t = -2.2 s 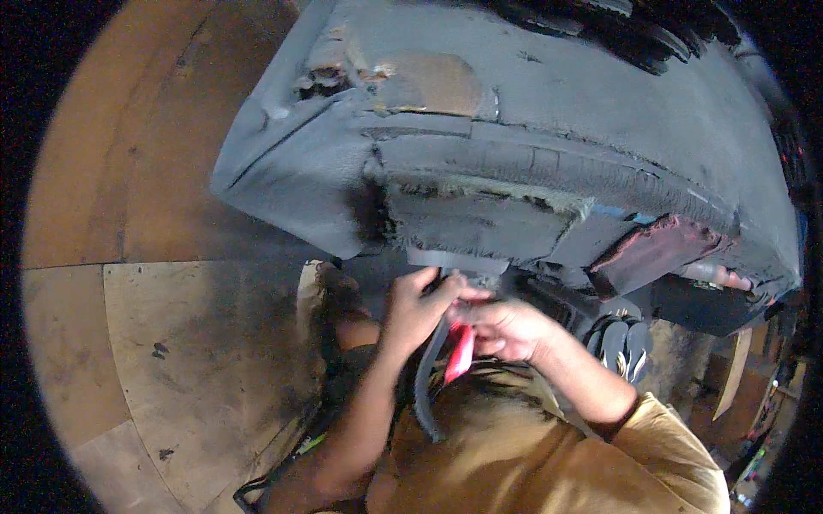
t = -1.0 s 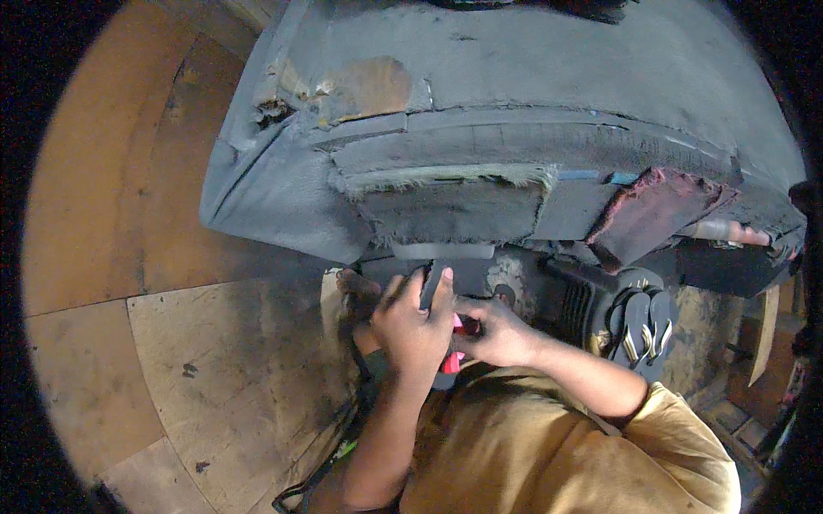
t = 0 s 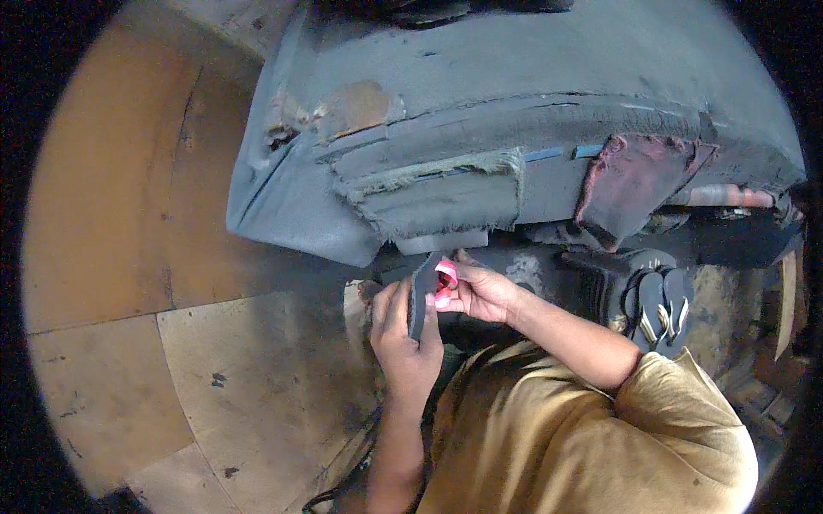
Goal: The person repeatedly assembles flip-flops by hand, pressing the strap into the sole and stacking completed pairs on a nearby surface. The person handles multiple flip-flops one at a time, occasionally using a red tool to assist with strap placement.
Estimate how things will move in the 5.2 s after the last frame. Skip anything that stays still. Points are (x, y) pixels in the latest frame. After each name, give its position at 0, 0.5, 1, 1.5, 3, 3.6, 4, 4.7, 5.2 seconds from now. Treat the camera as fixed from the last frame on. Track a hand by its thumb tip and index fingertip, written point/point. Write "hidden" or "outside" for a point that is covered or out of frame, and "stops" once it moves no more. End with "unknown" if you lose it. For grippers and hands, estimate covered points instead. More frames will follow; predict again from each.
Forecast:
black flip-flop with red strap: (424, 293) (426, 296) (440, 292) (458, 332) (473, 308) (458, 322) (477, 320) (465, 287) (441, 297)
left hand: (429, 300)/(413, 280) (433, 304)/(421, 289) (440, 304)/(430, 289) (450, 391)/(438, 378) (491, 334)/(462, 291) (475, 275)/(464, 250) (487, 327)/(466, 268) (476, 309)/(448, 278) (448, 284)/(431, 272)
right hand: (453, 260)/(431, 264) (458, 272)/(438, 278) (470, 270)/(456, 274) (473, 321)/(481, 259) (483, 325)/(471, 263) (470, 259)/(459, 258) (477, 289)/(477, 255) (477, 323)/(459, 297) (446, 356)/(435, 300)

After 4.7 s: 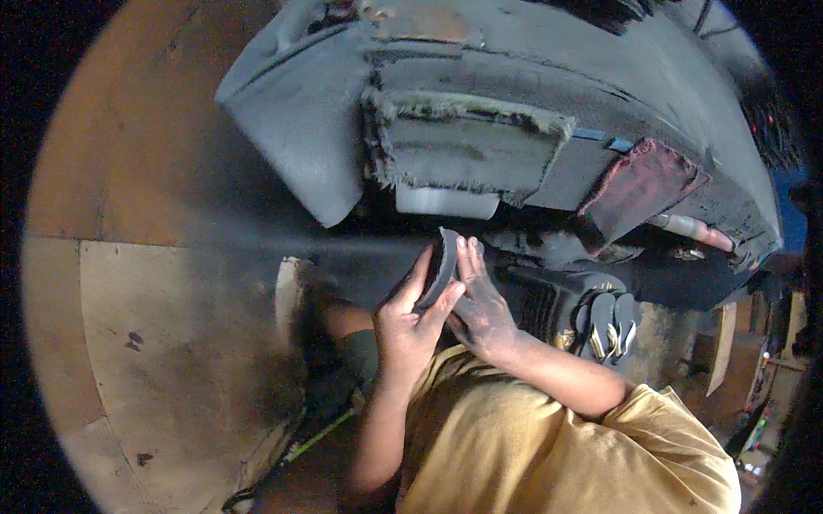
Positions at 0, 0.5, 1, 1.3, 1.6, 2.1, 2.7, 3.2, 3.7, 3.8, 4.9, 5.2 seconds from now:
black flip-flop with red strap: (444, 267) (421, 271) (450, 276) (437, 259) (426, 267) (452, 282) (430, 270) (458, 265) (441, 251) (417, 271) (413, 307) (448, 298)
left hand: (458, 291)/(427, 254) (434, 256)/(413, 242) (450, 244)/(444, 235) (451, 277)/(426, 240) (445, 257)/(422, 234) (454, 236)/(444, 235) (442, 259)/(424, 241) (448, 246)/(445, 250) (413, 300)/(398, 275) (384, 346)/(364, 316) (385, 388)/(357, 370) (450, 258)/(431, 249)
right hand: (444, 311)/(437, 276) (418, 339)/(413, 274) (447, 302)/(442, 250) (433, 306)/(430, 270) (418, 337)/(415, 282) (445, 309)/(443, 265) (428, 322)/(427, 270) (464, 303)/(453, 260) (449, 312)/(404, 287) (433, 355)/(376, 327) (456, 274)/(442, 242) (468, 285)/(460, 262)

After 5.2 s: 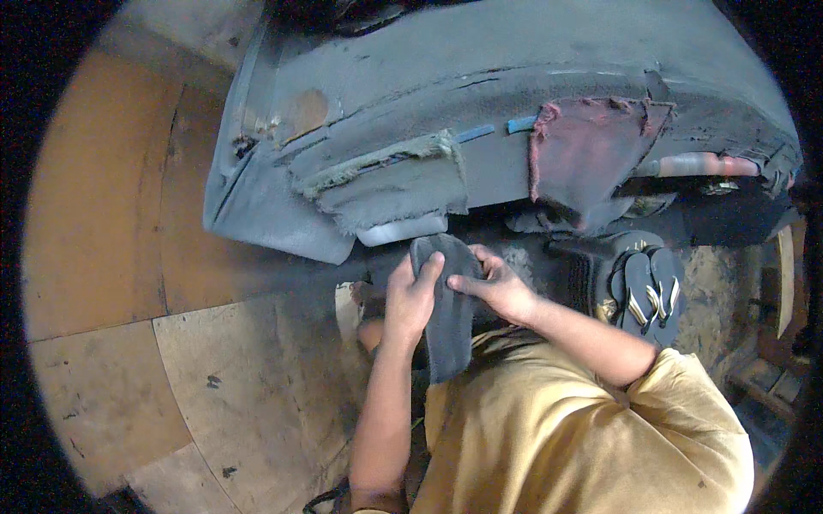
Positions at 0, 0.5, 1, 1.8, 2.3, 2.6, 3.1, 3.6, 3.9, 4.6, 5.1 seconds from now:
black flip-flop with red strap: (447, 302) (438, 266) (406, 327) (461, 284) (454, 249) (453, 293) (465, 291) (431, 273) (447, 263) (389, 313) (420, 208)
left hand: (437, 267)/(426, 261) (419, 289)/(402, 281) (421, 401)/(396, 386) (433, 273)/(430, 263) (423, 274)/(414, 263) (391, 338)/(382, 303) (414, 290)/(414, 278) (417, 257)/(407, 244) (405, 268)/(400, 255) (350, 385)/(345, 373) (423, 333)/(412, 305)
right hand: (462, 287)/(455, 267) (484, 262)/(465, 271) (432, 279)/(422, 276) (450, 274)/(448, 246) (475, 281)/(439, 255) (509, 307)/(484, 310) (493, 321)/(493, 269) (439, 306)/(434, 268) (470, 294)/(444, 259) (429, 347)/(373, 334) (519, 240)/(538, 147)

